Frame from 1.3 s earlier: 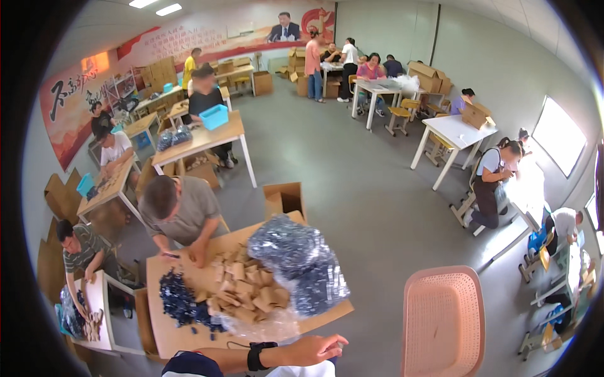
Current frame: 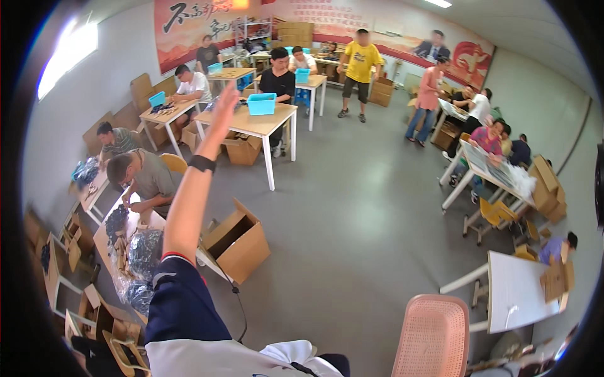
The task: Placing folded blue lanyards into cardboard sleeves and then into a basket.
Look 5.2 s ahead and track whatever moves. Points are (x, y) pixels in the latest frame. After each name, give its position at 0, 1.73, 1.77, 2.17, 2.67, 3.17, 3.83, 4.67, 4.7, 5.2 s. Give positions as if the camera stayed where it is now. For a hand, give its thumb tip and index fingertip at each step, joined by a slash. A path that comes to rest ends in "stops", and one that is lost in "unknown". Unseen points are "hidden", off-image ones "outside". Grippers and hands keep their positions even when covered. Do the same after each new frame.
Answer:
pink plastic basket: (432, 341) (379, 86) (377, 85) (358, 69) (325, 56) (292, 53) (249, 51) hidden hidden hidden
left hand: (236, 91)/(233, 80) (344, 126)/(343, 128) (343, 124)/(342, 126) (338, 74)/(338, 76) (325, 71)/(324, 73) (296, 62)/(296, 63) (264, 76)/(264, 76) (243, 61)/(242, 62) (243, 61)/(242, 62) (255, 61)/(255, 62)
right hand: (424, 376)/(420, 371) (391, 87)/(389, 91) (388, 86)/(387, 89) (367, 68)/(367, 71) (334, 54)/(332, 56) (301, 49)/(299, 51) (256, 49)/(254, 51) (220, 64)/(220, 65) (219, 64)/(219, 65) (230, 68)/(229, 69)

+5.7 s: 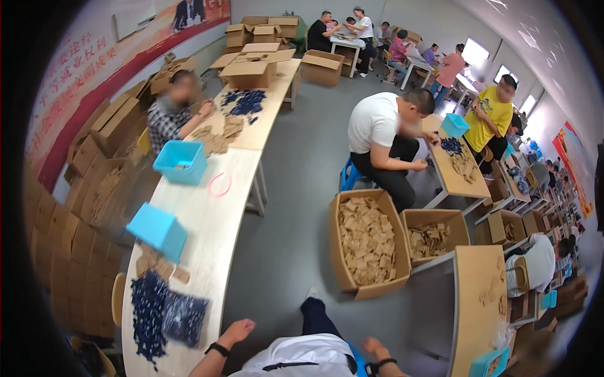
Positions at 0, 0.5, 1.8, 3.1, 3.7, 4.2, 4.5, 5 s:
left hand: (253, 326)/(253, 324) (253, 270)/(251, 272) (318, 98)/(316, 100) (444, 86)/(443, 87) (449, 98)/(448, 99) (497, 114)/(497, 115) (502, 124)/(503, 125) (522, 145)/(521, 146)
right hand: (360, 345)/(362, 346) (333, 171)/(332, 169) (381, 108)/(382, 111) (434, 102)/(433, 103) (492, 118)/(492, 119) (485, 127)/(484, 128) (505, 138)/(505, 139) (528, 144)/(528, 146)

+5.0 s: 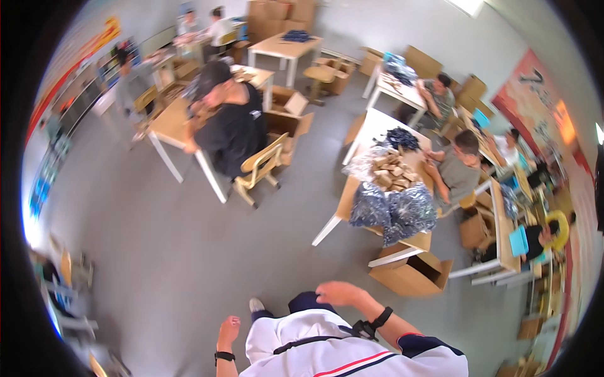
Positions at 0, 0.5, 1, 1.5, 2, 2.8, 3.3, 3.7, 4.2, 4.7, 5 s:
coiled navy earphone cord: hidden hidden hidden hidden hidden hidden hidden hidden hidden (291, 40) (303, 27)
left hand: (240, 321)/(239, 318) (270, 186)/(273, 187) (319, 104)/(321, 105) (340, 50)/(348, 59) (334, 36)/(340, 41) (297, 52)/(292, 52) (293, 56)/(287, 57) (294, 52)/(289, 51) (288, 44)/(283, 43) (294, 47)/(290, 46) (304, 36)/(298, 34)
right hand: (320, 296)/(317, 291) (298, 179)/(281, 182) (339, 81)/(325, 89) (361, 62)/(351, 68) (349, 38)/(342, 45) (315, 46)/(316, 47) (318, 49)/(317, 47) (315, 46)/(313, 45) (292, 36)/(292, 37) (292, 41)/(291, 40) (303, 27)/(301, 27)

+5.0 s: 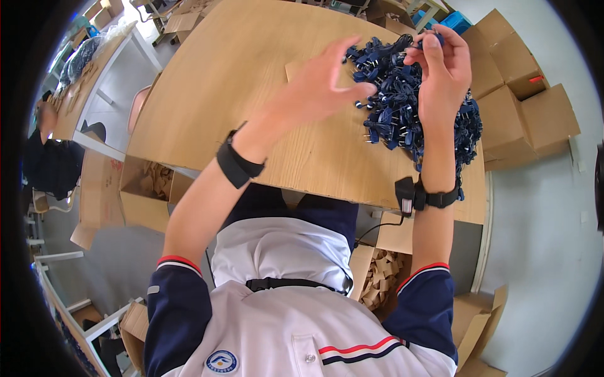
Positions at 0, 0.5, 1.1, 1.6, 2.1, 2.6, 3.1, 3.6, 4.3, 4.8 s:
coiled navy earphone cord: (429, 41) (363, 189) (364, 163) (373, 166) (425, 106) (399, 146) (328, 166) (334, 166) hidden hidden
brown cardboard sleeve: (305, 92) (306, 105) (306, 105) (306, 105) (325, 109) (339, 161) (314, 170) (314, 168) (310, 169) (349, 132)
left hand: (369, 91)/(357, 48) (360, 183)/(381, 157) (342, 182)/(351, 162) (335, 178)/(339, 174) (310, 119)/(317, 107) (367, 181)/(362, 158) (349, 191)/(356, 164) (339, 193)/(346, 175) (329, 182)/(336, 173) (324, 121)/(348, 113)
right hand: (427, 38)/(429, 30) (398, 193)/(394, 177) (353, 178)/(371, 148) (376, 167)/(383, 152) (437, 112)/(458, 86) (433, 160)/(450, 100) (345, 176)/(347, 144) (335, 171)/(339, 145) (334, 175)/(333, 156) (330, 171)/(349, 153)

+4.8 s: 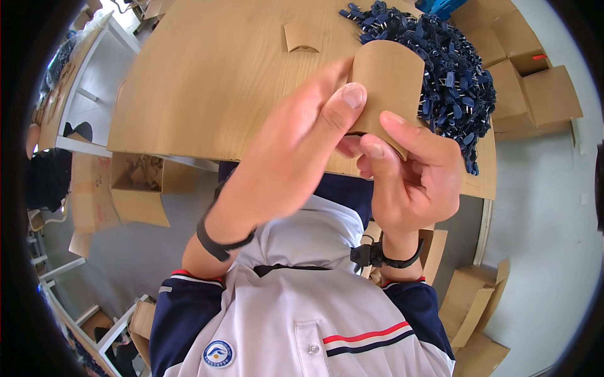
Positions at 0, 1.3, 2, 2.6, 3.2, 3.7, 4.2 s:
brown cardboard sleeve: (385, 94) (381, 174) (382, 145) (406, 161) (366, 185) (375, 164) (376, 159)
left hand: (355, 77)/(374, 72) (358, 187)/(346, 166) (367, 122)/(353, 132) (364, 191)/(389, 133) (346, 192)/(388, 150) (365, 149)/(369, 133) (359, 149)/(368, 134)
right hand: (357, 144)/(383, 122) (345, 186)/(329, 199) (332, 143)/(348, 119) (371, 171)/(361, 145) (379, 178)/(383, 153) (366, 170)/(390, 146) (381, 167)/(397, 137)

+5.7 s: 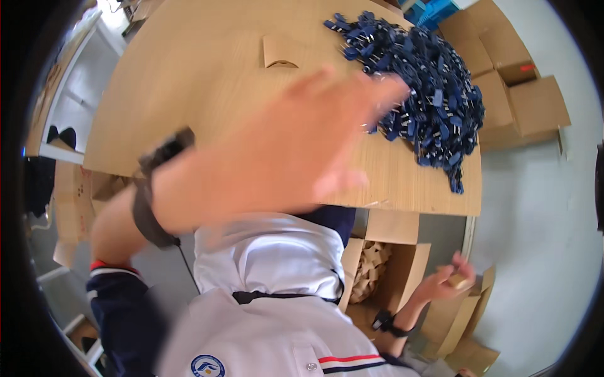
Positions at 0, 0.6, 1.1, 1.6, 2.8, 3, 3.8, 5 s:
coiled navy earphone cord: hidden (371, 109) (493, 94) (394, 145) (419, 124) (426, 113) (517, 137) (464, 213)
brown cardboard sleeve: (280, 52) (271, 88) (273, 96) (275, 109) (275, 109) (269, 107) (299, 176) (304, 217)
left hand: (358, 177)/(403, 91) (260, 94)/(279, 70) (371, 135)/(392, 66) (406, 103)/(414, 88) (344, 169)/(350, 155) (297, 170)/(298, 128) (325, 183)/(329, 154) (343, 241)/(352, 210)
right hand: (451, 263)/(463, 264) (384, 133)/(364, 114) (508, 98)/(506, 78) (418, 143)/(419, 130) (431, 139)/(428, 100) (426, 133)/(437, 74) (554, 169)/(572, 77) (427, 216)/(569, 208)

